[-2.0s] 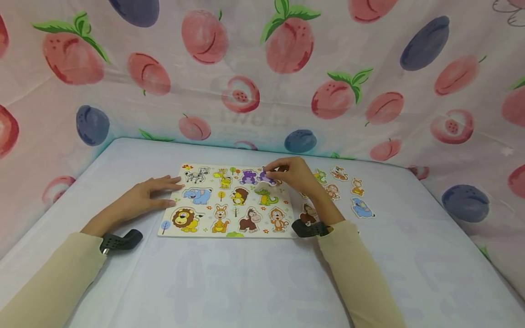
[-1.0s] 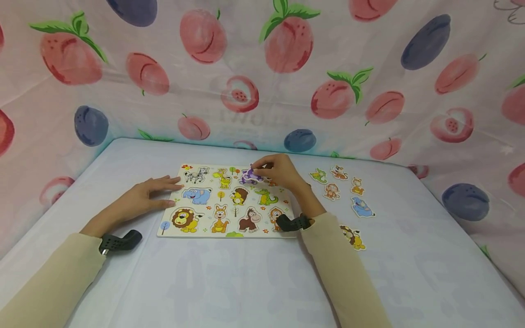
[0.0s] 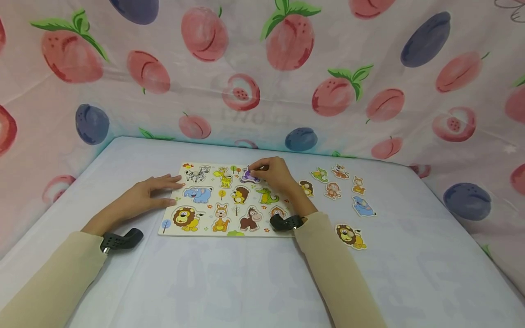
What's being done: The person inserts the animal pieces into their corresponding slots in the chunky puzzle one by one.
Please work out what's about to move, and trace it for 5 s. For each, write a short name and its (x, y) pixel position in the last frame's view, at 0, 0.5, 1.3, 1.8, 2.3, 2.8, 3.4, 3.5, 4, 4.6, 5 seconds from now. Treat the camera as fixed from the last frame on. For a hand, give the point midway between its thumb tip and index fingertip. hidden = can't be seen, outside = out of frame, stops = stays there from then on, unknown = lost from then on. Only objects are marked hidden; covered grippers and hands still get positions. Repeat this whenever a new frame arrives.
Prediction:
right hand: (251, 171) (250, 171) (249, 172) (249, 173) (249, 173) (249, 173) (249, 172) (250, 171) (261, 156) (284, 150) (303, 151)

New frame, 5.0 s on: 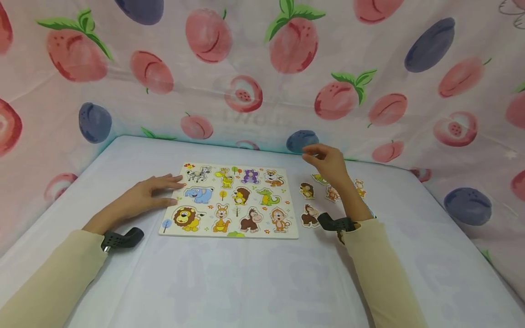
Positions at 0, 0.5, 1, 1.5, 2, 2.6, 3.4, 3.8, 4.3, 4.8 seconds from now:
orange tiger puzzle piece: (341, 174) (341, 174) (341, 174) (341, 174) (341, 174) (338, 172) (320, 162) (307, 160) (290, 161) (283, 166)
right hand: (304, 153) (324, 155) (339, 164) (341, 171) (340, 172) (340, 168) (321, 160) (308, 159) (291, 160) (283, 165)

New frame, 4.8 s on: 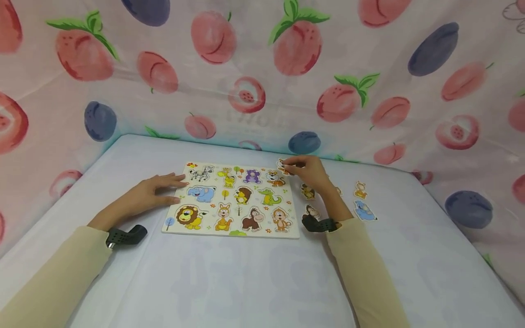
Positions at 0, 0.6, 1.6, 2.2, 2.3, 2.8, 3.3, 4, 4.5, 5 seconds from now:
orange tiger puzzle piece: (285, 167) (276, 173) stops
right hand: (285, 165) (278, 172) (274, 176) (274, 176) (274, 176) (274, 177) (274, 177) (281, 170) (311, 172) (345, 183)

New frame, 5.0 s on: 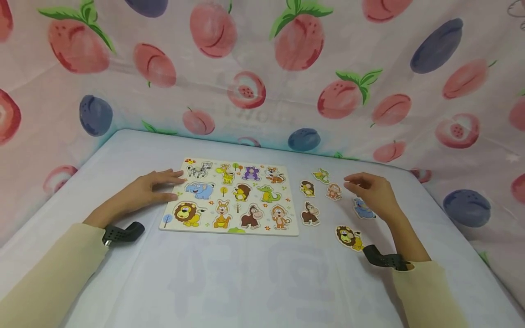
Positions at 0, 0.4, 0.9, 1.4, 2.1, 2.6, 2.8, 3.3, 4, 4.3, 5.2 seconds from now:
blue elephant puzzle piece: (363, 210) (363, 210) (363, 210) (364, 209) (364, 208) (362, 208) (361, 208) (361, 208) (351, 200) (343, 192) (314, 179)
right hand: (345, 181) (356, 189) (362, 198) (362, 204) (362, 205) (361, 205) (361, 205) (361, 205) (352, 197) (344, 189) (314, 176)

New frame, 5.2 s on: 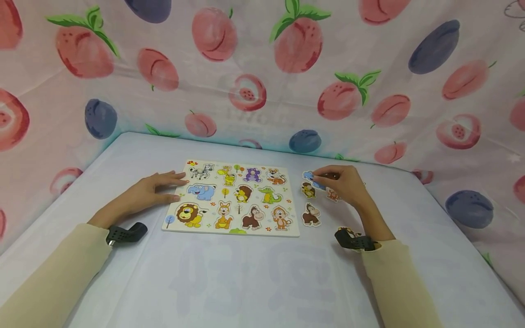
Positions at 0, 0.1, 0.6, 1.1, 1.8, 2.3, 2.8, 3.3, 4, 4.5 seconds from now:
blue elephant puzzle piece: (314, 179) (312, 178) (298, 176) (280, 173) (258, 173) (243, 173) (224, 173) (211, 176) (202, 183) (199, 188)
right hand: (315, 177) (312, 176) (299, 173) (281, 171) (260, 171) (245, 171) (226, 171) (212, 174) (203, 179) (199, 185)

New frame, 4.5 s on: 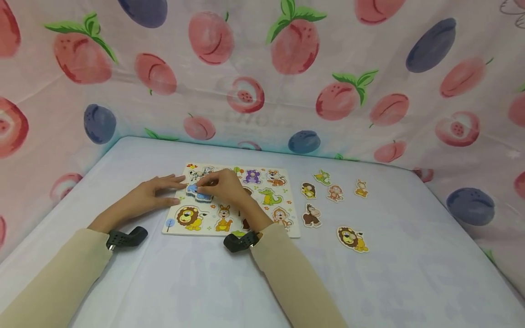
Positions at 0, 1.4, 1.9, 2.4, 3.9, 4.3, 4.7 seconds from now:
right hand: (199, 188) (199, 190) (198, 191) (199, 191) (231, 174) (255, 170) (287, 169)

